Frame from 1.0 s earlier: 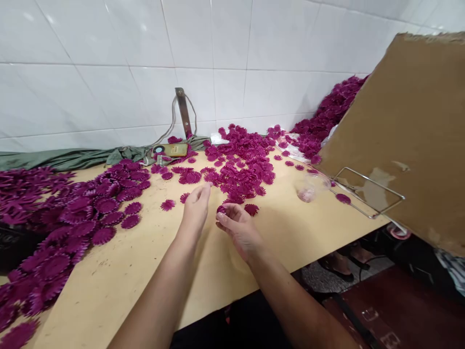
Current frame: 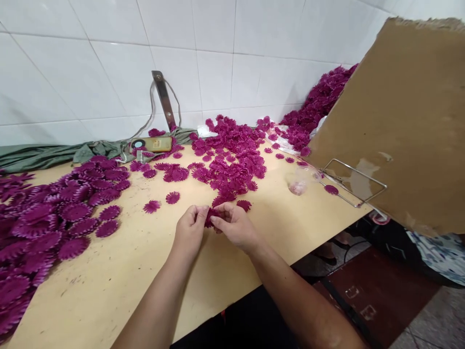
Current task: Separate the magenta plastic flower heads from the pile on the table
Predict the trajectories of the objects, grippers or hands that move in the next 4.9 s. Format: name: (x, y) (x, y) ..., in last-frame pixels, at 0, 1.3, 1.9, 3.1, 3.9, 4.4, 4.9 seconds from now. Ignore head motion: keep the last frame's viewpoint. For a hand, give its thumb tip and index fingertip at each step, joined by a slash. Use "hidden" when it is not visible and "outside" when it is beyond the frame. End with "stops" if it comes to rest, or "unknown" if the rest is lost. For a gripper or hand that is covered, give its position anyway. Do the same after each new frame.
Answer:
stack of magenta plastic flower heads: (211, 216) (214, 209) (211, 211) (199, 207) (206, 205) (208, 206) (211, 207)
left hand: (211, 206)/(208, 218) (218, 212)/(213, 214) (216, 210)/(212, 209) (205, 206)/(197, 214) (213, 208)/(206, 212) (213, 210)/(207, 208) (213, 209)/(211, 208)
right hand: (207, 218)/(211, 215) (220, 204)/(222, 204) (228, 180)/(226, 180) (233, 175)/(237, 177) (208, 208)/(206, 210) (210, 211)/(208, 207) (211, 206)/(218, 209)

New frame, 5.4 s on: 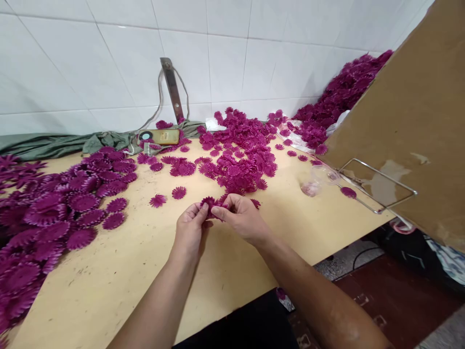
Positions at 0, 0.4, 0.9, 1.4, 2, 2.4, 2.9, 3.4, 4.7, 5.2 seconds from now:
stack of magenta plastic flower heads: (209, 206) (202, 205) (210, 205) (190, 204) (208, 207) (191, 202) (209, 207) (207, 206) (205, 206) (212, 213)
left hand: (213, 203)/(208, 208) (205, 203)/(200, 203) (213, 203)/(206, 210) (199, 195)/(194, 203) (212, 201)/(206, 209) (198, 193)/(196, 202) (210, 198)/(207, 211) (206, 199)/(203, 205) (203, 196)/(202, 204) (209, 201)/(206, 208)
right hand: (211, 209)/(228, 214) (236, 187)/(243, 191) (207, 210)/(213, 209) (211, 219)/(222, 235) (207, 207)/(217, 218) (230, 203)/(231, 212) (205, 213)/(216, 213) (224, 216)/(218, 225) (215, 206)/(217, 209) (227, 233)/(230, 244)

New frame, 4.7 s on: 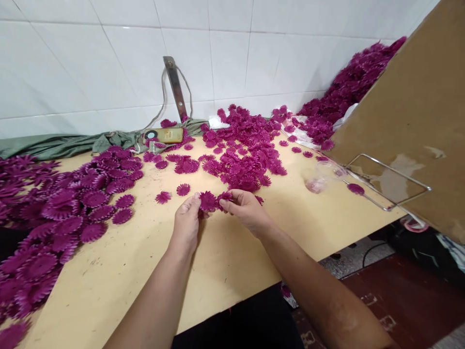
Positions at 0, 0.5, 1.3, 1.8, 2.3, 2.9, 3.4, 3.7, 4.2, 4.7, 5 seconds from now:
stack of magenta plastic flower heads: (208, 202) (214, 209) (214, 207) (217, 209) (211, 209) (211, 205) (214, 199) (205, 202) (210, 204) (202, 206) (212, 201)
left hand: (206, 193)/(205, 200) (212, 197)/(209, 204) (208, 196)/(211, 202) (216, 198)/(218, 200) (218, 199)/(213, 202) (214, 196)/(206, 210) (221, 198)/(214, 204) (214, 198)/(207, 204) (213, 194)/(206, 212) (212, 198)/(205, 195) (210, 202)/(215, 202)
right hand: (217, 202)/(219, 205) (228, 228)/(231, 239) (249, 200)/(244, 195) (234, 192)/(239, 202) (230, 182)/(238, 202) (205, 209)/(208, 200) (222, 188)/(221, 195) (254, 164)/(252, 160) (205, 205)/(216, 207) (234, 177)/(237, 182) (217, 199)/(218, 201)

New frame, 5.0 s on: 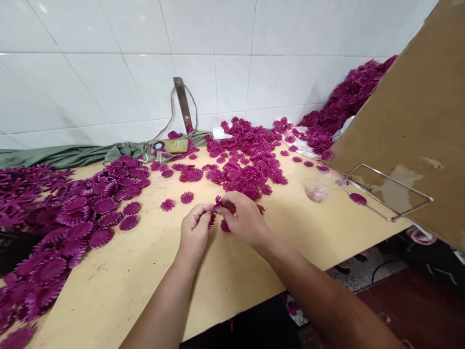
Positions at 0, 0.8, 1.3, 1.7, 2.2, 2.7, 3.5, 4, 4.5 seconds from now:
stack of magenta plastic flower heads: (215, 208) (213, 208) (198, 204) (219, 203) (216, 209) (216, 206) (195, 210) (210, 213) (196, 215)
left hand: (213, 209)/(217, 209) (219, 208)/(207, 219) (206, 203)/(201, 208) (216, 205)/(217, 200) (220, 208)/(216, 219) (220, 206)/(215, 210) (200, 197)/(194, 213) (212, 202)/(209, 218) (196, 195)/(196, 214)
right hand: (219, 206)/(221, 208) (216, 211)/(217, 212) (251, 173)/(253, 177) (221, 205)/(220, 203) (216, 215)/(220, 210) (225, 192)/(229, 199) (211, 217)/(208, 221) (205, 212)/(202, 211) (221, 248)/(225, 251)

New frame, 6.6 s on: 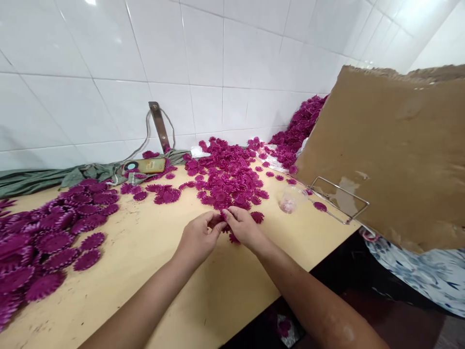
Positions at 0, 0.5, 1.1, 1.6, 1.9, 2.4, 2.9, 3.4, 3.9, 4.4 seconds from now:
stack of magenta plastic flower heads: (225, 218) (203, 239) (205, 243) (200, 239) (201, 245) (197, 253) (183, 244) (183, 256) (198, 242) (177, 265)
left hand: (224, 223)/(226, 222) (200, 241)/(201, 235) (161, 210)/(159, 205) (201, 247)/(202, 241) (198, 249)/(201, 241) (190, 254)/(191, 245) (180, 238)/(180, 240) (147, 226)/(147, 229) (167, 241)/(171, 232) (177, 258)/(177, 253)
right hand: (221, 213)/(227, 223) (191, 241)/(197, 249) (201, 252)/(202, 247) (197, 241)/(202, 243) (195, 242)/(201, 249) (188, 253)/(199, 254) (177, 249)/(186, 252) (180, 256)/(185, 263) (194, 238)/(197, 244) (165, 255)/(174, 265)

